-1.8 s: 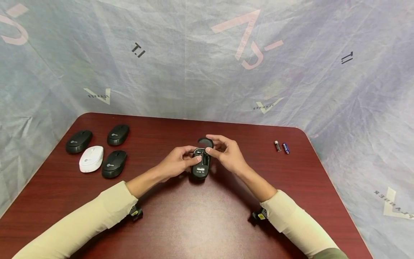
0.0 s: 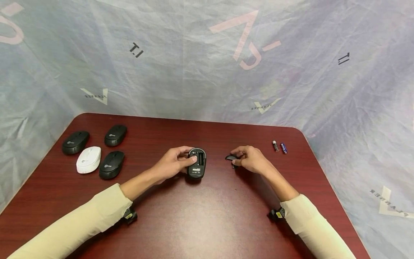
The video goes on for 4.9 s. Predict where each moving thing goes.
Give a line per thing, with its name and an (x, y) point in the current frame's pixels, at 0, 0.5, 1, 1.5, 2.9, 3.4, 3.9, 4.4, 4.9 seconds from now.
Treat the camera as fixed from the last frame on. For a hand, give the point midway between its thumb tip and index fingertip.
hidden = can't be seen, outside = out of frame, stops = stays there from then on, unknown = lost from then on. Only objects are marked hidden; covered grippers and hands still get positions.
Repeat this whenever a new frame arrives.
blue battery: (283, 148) (283, 148) (284, 149) (284, 149) (279, 148) (249, 156) (223, 159) (211, 157) (206, 159)
right hand: (233, 158) (241, 152) (265, 145) (283, 143) (279, 143) (250, 151) (223, 155) (212, 154) (207, 155)

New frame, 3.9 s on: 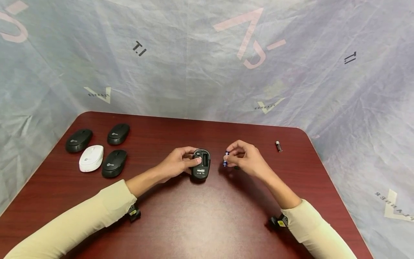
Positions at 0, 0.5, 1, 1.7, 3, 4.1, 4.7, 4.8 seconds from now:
blue battery: (226, 159) (213, 157) (209, 159) stops
right hand: (226, 155) (214, 154) (209, 155) (206, 153) (214, 153) (234, 157) stops

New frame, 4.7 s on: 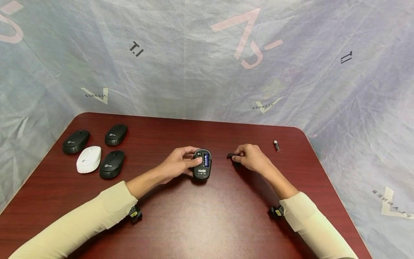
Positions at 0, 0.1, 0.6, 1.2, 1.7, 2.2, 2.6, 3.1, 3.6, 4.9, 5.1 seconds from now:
black battery cover: (233, 158) (233, 158) (232, 156) (231, 153) (226, 149) (217, 150) (210, 151) (209, 153) stops
right hand: (235, 158) (235, 158) (232, 154) (229, 149) (224, 146) (214, 146) (208, 147) (206, 150) (205, 151) (207, 154) (208, 156)

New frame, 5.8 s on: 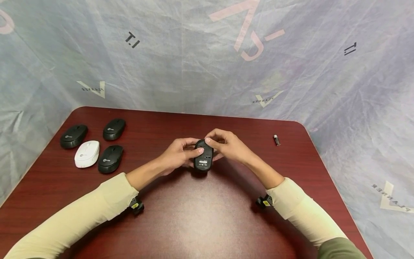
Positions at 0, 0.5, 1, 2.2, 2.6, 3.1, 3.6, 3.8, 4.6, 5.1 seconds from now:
black wireless mouse: (203, 155) (202, 157) (202, 156) (194, 164) (186, 168) (176, 166) (157, 161) (149, 160) (135, 160) (134, 159)
left hand: (205, 148) (205, 149) (204, 148) (194, 166) (184, 176) (180, 173) (160, 165) (151, 165) (128, 149) (112, 127)
right hand: (205, 142) (205, 146) (205, 145) (198, 166) (191, 174) (181, 171) (162, 166) (152, 165) (136, 153) (136, 134)

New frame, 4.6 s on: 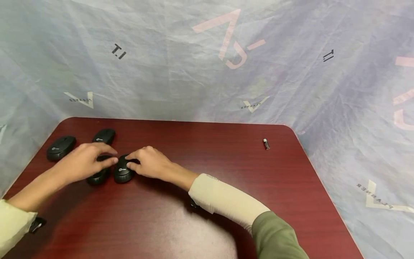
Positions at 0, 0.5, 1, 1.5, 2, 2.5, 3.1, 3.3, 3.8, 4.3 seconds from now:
black wireless mouse: (104, 137) (103, 137) (115, 137) (134, 138) (146, 140) (162, 144) (180, 152) (186, 154) (198, 164) (204, 173)
left hand: (118, 158) (101, 137) (114, 137) (132, 140) (144, 142) (160, 147) (178, 154) (183, 158) (196, 169) (203, 183)
right hand: (125, 162) (126, 142) (131, 141) (140, 138) (151, 140) (165, 145) (184, 152) (189, 156) (202, 165) (208, 178)

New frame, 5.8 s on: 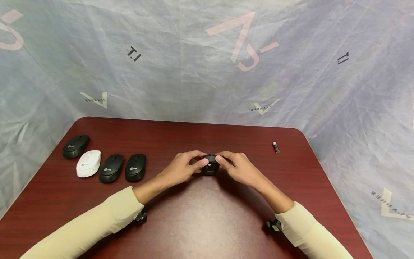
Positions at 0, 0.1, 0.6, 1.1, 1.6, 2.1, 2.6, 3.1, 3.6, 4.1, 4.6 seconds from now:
black wireless mouse: (210, 165) (209, 166) (207, 170) (204, 172) (204, 172) (204, 169) (202, 172) (200, 172) (202, 172) stops
black battery cover: hidden hidden (209, 161) (207, 162) (206, 161) (206, 156) (205, 157) (218, 155) (227, 166) stops
left hand: (209, 160) (208, 160) (205, 160) (205, 161) (203, 160) (206, 164) (204, 168) stops
right hand: (216, 159) (214, 159) (209, 162) (207, 162) (206, 165) (207, 162) (207, 157) (220, 153) (230, 164) (233, 165) (236, 164)

